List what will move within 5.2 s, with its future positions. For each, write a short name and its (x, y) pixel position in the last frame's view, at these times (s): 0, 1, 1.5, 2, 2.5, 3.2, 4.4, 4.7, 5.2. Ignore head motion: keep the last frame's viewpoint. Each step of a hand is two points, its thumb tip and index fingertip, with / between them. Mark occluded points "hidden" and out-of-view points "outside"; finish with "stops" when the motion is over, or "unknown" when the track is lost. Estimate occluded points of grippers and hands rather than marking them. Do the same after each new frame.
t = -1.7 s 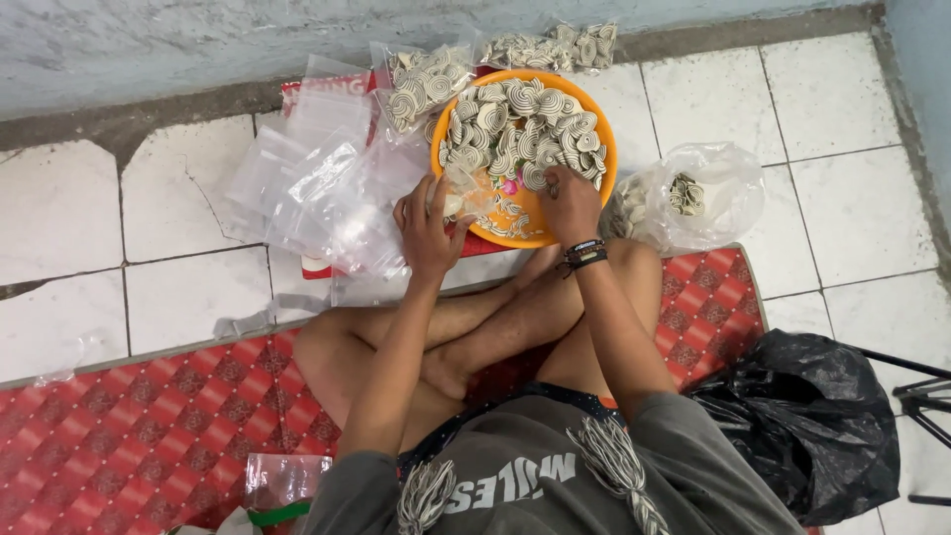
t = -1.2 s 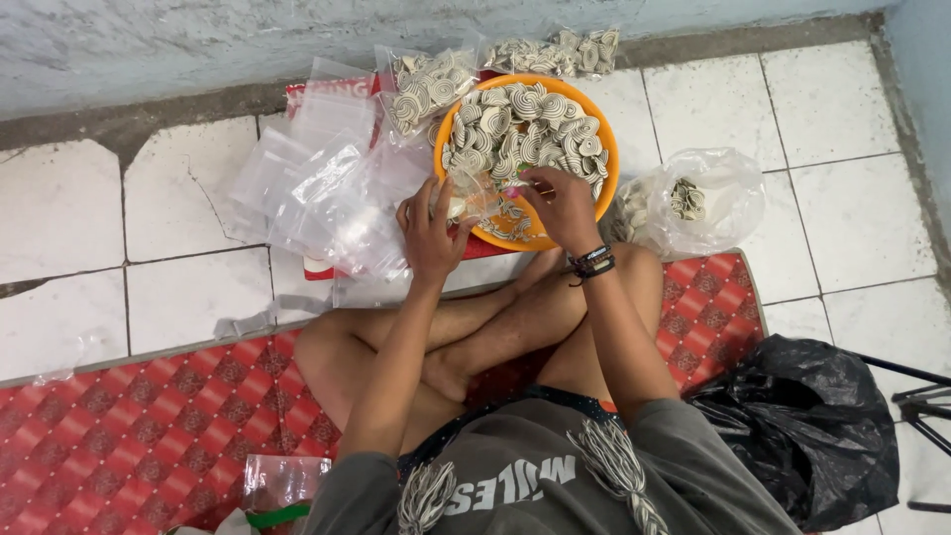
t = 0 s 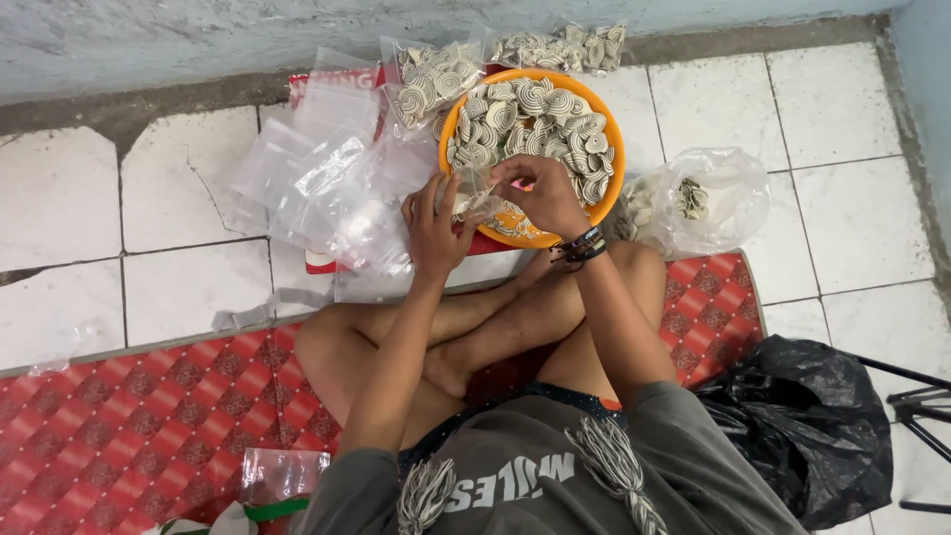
right hand: (497, 189)/(493, 176) (496, 182)/(488, 188) (480, 204)/(480, 195) (511, 186)/(499, 184) (566, 194)/(566, 182) (564, 193)/(558, 180) (544, 193)/(531, 183) (539, 200)/(526, 186) (550, 221)/(547, 208)

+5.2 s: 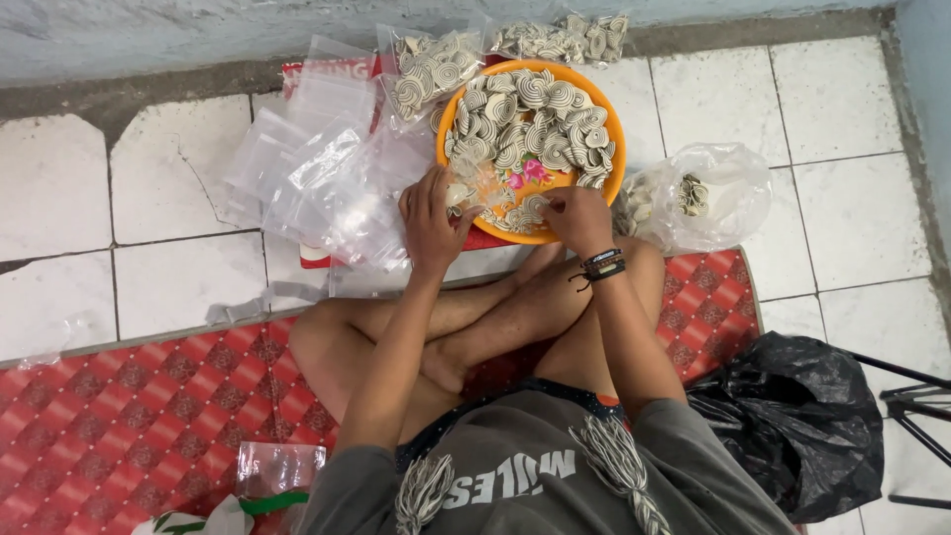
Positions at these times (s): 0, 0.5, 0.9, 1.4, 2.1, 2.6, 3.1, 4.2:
right hand: (548, 212)/(546, 198) (530, 191)/(527, 180) (515, 213)/(512, 210) (511, 215)/(506, 216) (505, 211)/(498, 209) (506, 207)/(496, 207) (506, 206)/(500, 200) (488, 216)/(498, 214)

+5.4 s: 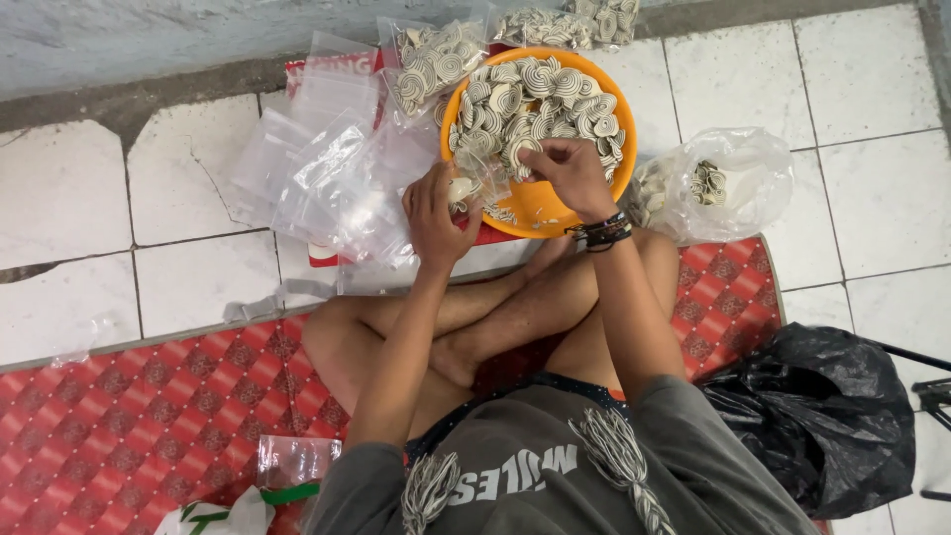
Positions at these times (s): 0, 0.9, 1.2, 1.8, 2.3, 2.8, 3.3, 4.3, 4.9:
right hand: (524, 156)/(527, 158) (509, 167)/(503, 153) (510, 169)/(492, 162) (477, 188)/(479, 209) (485, 197)/(486, 193) (529, 161)/(522, 154) (517, 163)/(501, 146) (512, 184)/(503, 172) (503, 197)/(506, 195)

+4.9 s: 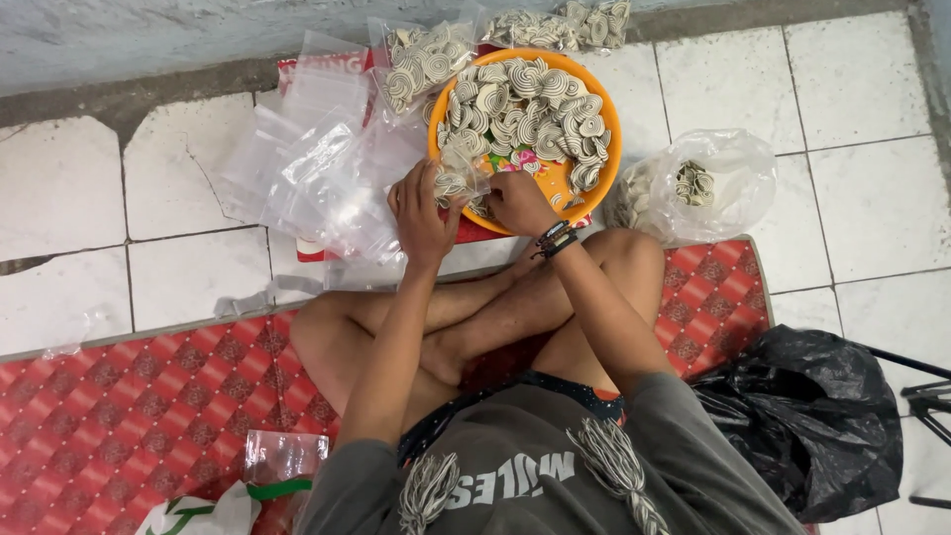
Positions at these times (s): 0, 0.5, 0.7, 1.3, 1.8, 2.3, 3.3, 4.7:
right hand: (491, 197)/(494, 195) (475, 204)/(487, 198) (473, 204)/(483, 202) (481, 208)/(483, 200) (501, 188)/(502, 176) (485, 153)/(477, 141) (484, 167)/(483, 153) (498, 158)/(493, 151)

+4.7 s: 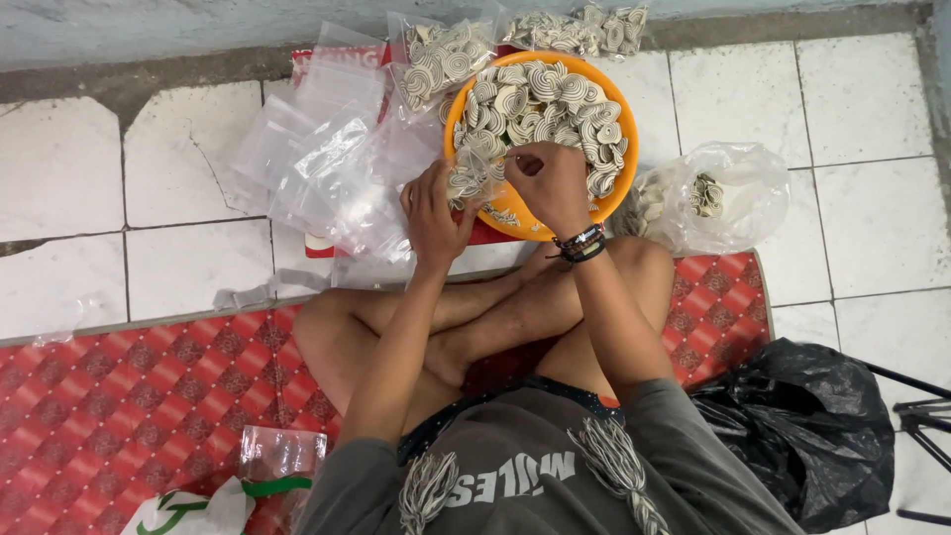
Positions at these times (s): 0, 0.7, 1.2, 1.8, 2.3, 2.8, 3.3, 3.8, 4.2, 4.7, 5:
small clear zip bag of spiral crackers: (471, 178) (468, 179) (468, 179) (461, 179) (467, 176) (467, 181) (472, 181) (486, 193) (462, 184) (449, 209) (442, 215)
left hand: (487, 199)/(451, 162) (484, 198)/(450, 161) (485, 198)/(448, 159) (469, 187)/(444, 156) (480, 190)/(444, 158) (483, 194)/(448, 161) (488, 191)/(458, 159) (498, 194)/(483, 167) (473, 194)/(445, 161) (443, 185)/(440, 174) (402, 184)/(410, 171)
right hand: (514, 161)/(510, 154) (496, 166)/(494, 154) (501, 164)/(486, 158) (470, 199)/(476, 189) (538, 146)/(534, 139) (509, 189)/(486, 178) (494, 201)/(489, 169) (492, 201)/(494, 194) (593, 151)/(575, 139) (534, 173)/(539, 156) (506, 177)/(510, 165)

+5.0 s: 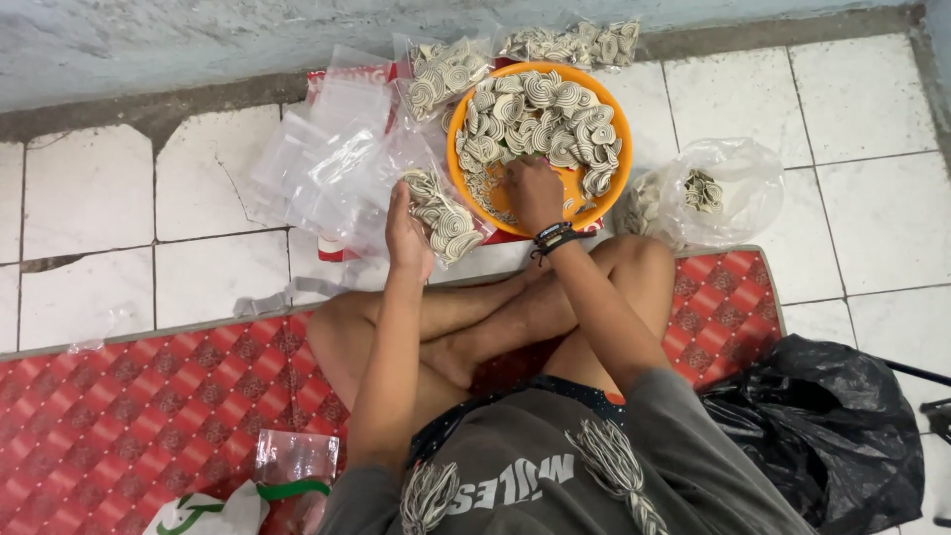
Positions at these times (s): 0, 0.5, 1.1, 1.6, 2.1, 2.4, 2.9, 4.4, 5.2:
small clear zip bag of spiral crackers: (441, 217) (450, 221) (458, 228) (468, 230) (486, 239) (490, 244) (491, 241) (489, 233) (496, 235)
left hand: (403, 188)/(410, 176) (417, 187)/(428, 191) (430, 187)/(436, 187) (454, 188)/(461, 190) (493, 203)/(489, 223) (500, 211)/(490, 238) (494, 207)/(484, 242) (482, 189)/(488, 198) (510, 212)/(499, 189)
right hand: (504, 182)/(507, 171) (492, 203)/(490, 194) (515, 208)/(508, 200) (522, 202)/(516, 191) (503, 171)/(503, 156) (505, 171)/(502, 162) (515, 183)/(508, 177) (520, 211)/(530, 178) (516, 220)/(528, 186)

